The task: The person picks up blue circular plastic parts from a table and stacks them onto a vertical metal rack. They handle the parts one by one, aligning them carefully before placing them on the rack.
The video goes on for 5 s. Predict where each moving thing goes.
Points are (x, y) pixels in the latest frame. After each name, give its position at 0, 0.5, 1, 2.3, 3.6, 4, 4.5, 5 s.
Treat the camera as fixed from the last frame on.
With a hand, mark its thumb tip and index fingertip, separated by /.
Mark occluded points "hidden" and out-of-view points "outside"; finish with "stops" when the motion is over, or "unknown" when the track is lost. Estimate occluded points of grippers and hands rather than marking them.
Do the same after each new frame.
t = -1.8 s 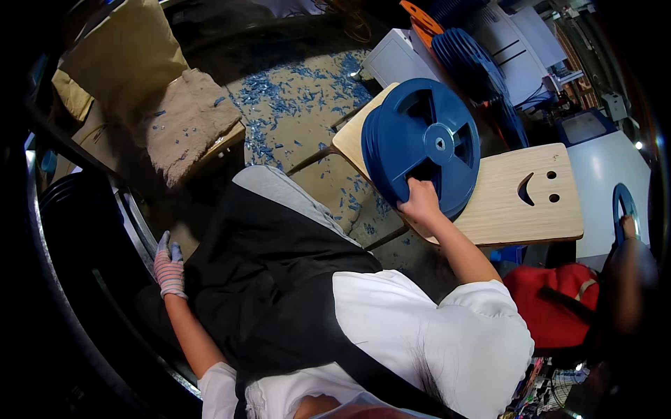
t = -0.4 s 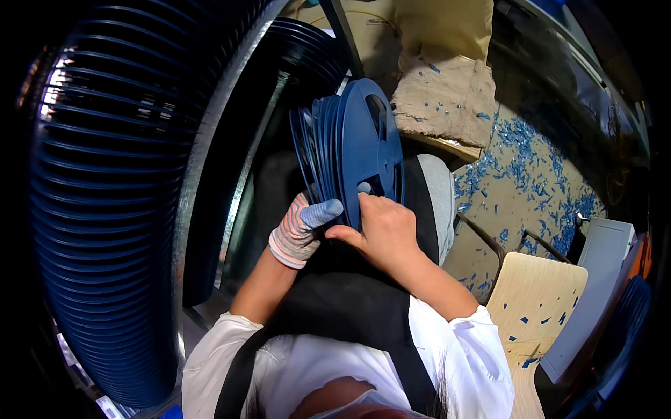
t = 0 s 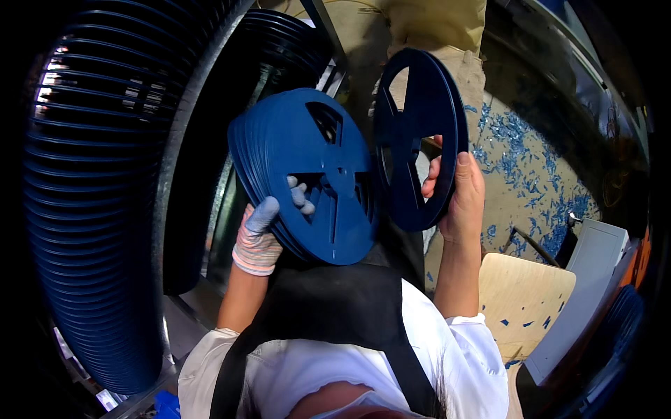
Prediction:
stack of blue plastic reels: (306, 176) (324, 155) (342, 179) (346, 172) (239, 103) (239, 136) (223, 172) (224, 180)
blue plastic reel: (419, 140) (322, 152) (356, 178) (363, 177) (274, 166) (254, 175) (242, 205) (267, 218)
wooden smiley-face chair: (519, 325) (519, 325) (495, 369) (492, 378) outside stops
beige cloth seat pad: (467, 89) (467, 89) (467, 89) (467, 89) (467, 89) (369, 258) (354, 277) (335, 325)
low cardboard-topped stool: (429, 123) (429, 123) (429, 123) (429, 123) (429, 123) (429, 123) (429, 123) (351, 294)
left hand: (269, 200)/(292, 180) (265, 196)/(282, 180) (276, 182)/(300, 170) (293, 180)/(313, 172) (87, 182)/(155, 128) (81, 192)/(148, 145) (85, 207)/(148, 174) (154, 236)/(202, 203)
right hand: (463, 152)/(439, 140) (285, 236)/(301, 179) (535, 259)/(539, 255) (542, 260)/(553, 255) (402, 246)/(440, 235) (310, 316)/(302, 295) (348, 219)/(350, 200) (302, 348)/(305, 327)

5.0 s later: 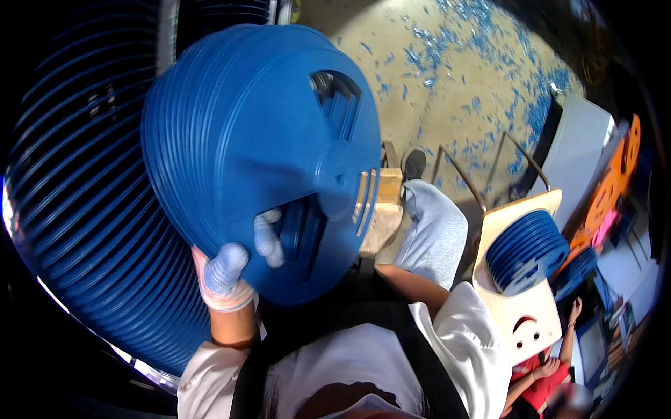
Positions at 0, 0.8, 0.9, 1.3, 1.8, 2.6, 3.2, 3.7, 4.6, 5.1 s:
stack of blue plastic reels: (264, 162) (314, 199) (311, 213) (300, 215) (293, 204) (281, 198) (278, 190) (280, 195) (299, 214) (291, 220)
blue plastic reel: (309, 173) (327, 188) (325, 206) (449, 140) (418, 92) (262, 37) (229, 9) (225, 13) hidden hidden
blue plastic reel: hidden hidden hidden (309, 211) (297, 198) (286, 193) (285, 187) (284, 188) (306, 214) (295, 207)
left hand: (238, 249)/(248, 190) (242, 224)/(259, 221) (235, 229)/(255, 226) (243, 243)/(258, 225) (237, 249)/(249, 234) (240, 256)/(251, 236) (241, 265)/(247, 235) (241, 254)/(252, 233) (236, 252)/(251, 238) (241, 255)/(255, 241)
right hand: (347, 254)/(342, 234) (394, 233)/(386, 213) (387, 252)/(384, 231) (509, 209)/(496, 205) (486, 145)/(473, 145) (298, 17)/(291, 22) (227, 8)/outside (303, 99)/(299, 82) (376, 252)/(365, 231) (281, 178)/(284, 171)

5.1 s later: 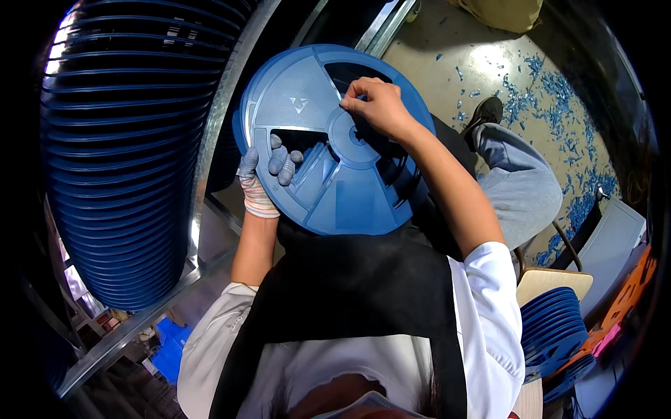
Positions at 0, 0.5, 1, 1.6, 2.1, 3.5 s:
stack of blue plastic reels: (333, 141) (339, 140) (338, 140) (327, 133) (338, 123) (328, 119)
blue plastic reel: (344, 136) (353, 135) (355, 133) (425, 95) (468, 51) outside
blue plastic reel: hidden hidden hidden (338, 129) (345, 117) (335, 120)
left hand: (250, 149)/(277, 141) (251, 139)/(277, 134) (251, 137)/(279, 132) (248, 128)/(283, 125) (252, 128)/(280, 127) (250, 150)/(269, 144)
right hand: (344, 103)/(351, 101) (410, 222)/(408, 182) (443, 102)/(459, 79) (526, 159)/(493, 148) (519, 120)/(514, 115) outside

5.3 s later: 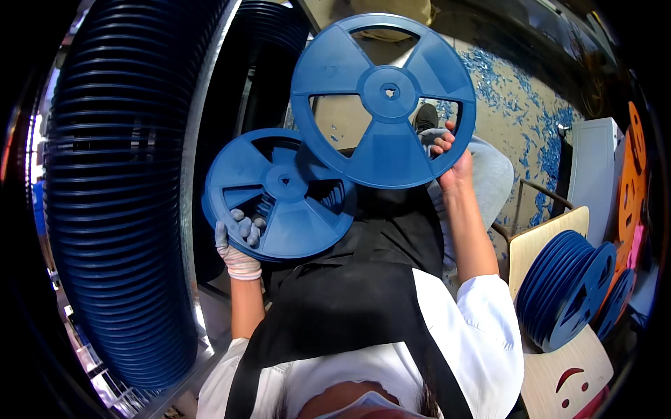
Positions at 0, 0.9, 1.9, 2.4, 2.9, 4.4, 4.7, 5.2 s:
stack of blue plastic reels: (279, 195) (274, 187) (270, 185) (289, 195) (290, 205) (268, 192) stops
blue plastic reel: (386, 97) (292, 56) (271, 50) hidden hidden hidden hidden hidden
blue plastic reel: (283, 189) (280, 181) (278, 180) (296, 185) (304, 193) (293, 78) (264, 59) (263, 53)
left hand: (217, 222)/(238, 216) (223, 226)/(243, 218) (224, 226)/(244, 219) (226, 225)/(242, 218) (225, 227)/(244, 216) (224, 232)/(241, 220) (222, 240)/(242, 223) (225, 245)/(241, 225)
right hand: (455, 131)/(447, 122) (323, 48)/(318, 53) (316, 105)/(311, 86) (373, 236)/(362, 212) (378, 223)/(372, 219) (336, 73)/(335, 80) (280, 54)/(284, 51) (274, 43)/(273, 27)

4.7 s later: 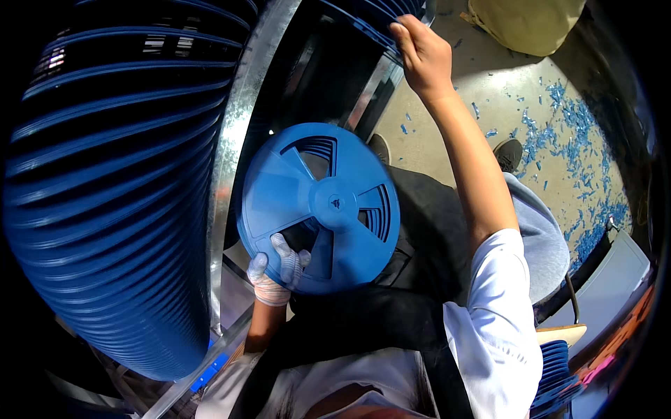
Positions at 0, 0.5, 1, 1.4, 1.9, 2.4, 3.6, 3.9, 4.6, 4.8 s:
stack of blue plastic reels: (320, 207) (319, 207) (325, 213) (336, 235) (321, 229) (324, 222) (328, 200) (328, 200) (341, 205) (341, 217)
blue plastic reel: (362, 26) (359, 11) hidden hidden hidden hidden hidden hidden hidden hidden
blue plastic reel: (329, 204) (329, 203) (336, 208) (364, 230) (419, 211) (463, 144) (352, 25) (353, 2) hidden hidden
blue plastic reel: hidden hidden hidden hidden (330, 225) (330, 216) (335, 205) (334, 204) (350, 199) (352, 214)
left hand: (256, 255)/(280, 230) (257, 259)/(278, 228) (256, 250)/(270, 229) (266, 245)/(289, 234) (253, 238)/(283, 231) (255, 240)/(277, 232) (257, 255)/(281, 235) (256, 257)/(280, 237) (266, 224)/(294, 197) (263, 225)/(292, 200)
right hand: (391, 29)/(396, 25) (379, 2)/outside (401, 268)/(395, 239) (420, 297)/(421, 278) (502, 285)/(479, 261) (534, 206)/(522, 207) (354, 14)/(357, 15) (359, 4)/outside (406, 262)/(402, 242) (416, 271)/(408, 264)

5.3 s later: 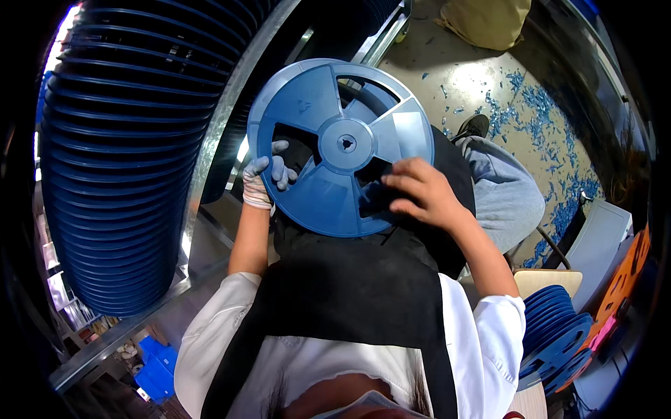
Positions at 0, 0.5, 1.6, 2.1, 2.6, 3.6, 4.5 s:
stack of blue plastic reels: (338, 149) (337, 145) (330, 146) (314, 135) (323, 136) stops
blue plastic reel: (344, 146) (340, 146) (345, 147) (349, 141) (443, 76) (401, 26) (362, 6)
left hand: (264, 159)/(285, 142) (263, 165)/(283, 148) (265, 159)/(289, 142) (257, 154)/(282, 142) (260, 155)/(282, 149) (261, 161)/(282, 155) (260, 166)/(282, 163)
right hand: (392, 206)/(391, 180) (343, 130)/(345, 117) (389, 227)/(381, 205) (402, 212)/(400, 186) (501, 133)/(496, 125) (469, 47)/(452, 51) (372, 12)/(384, 1)

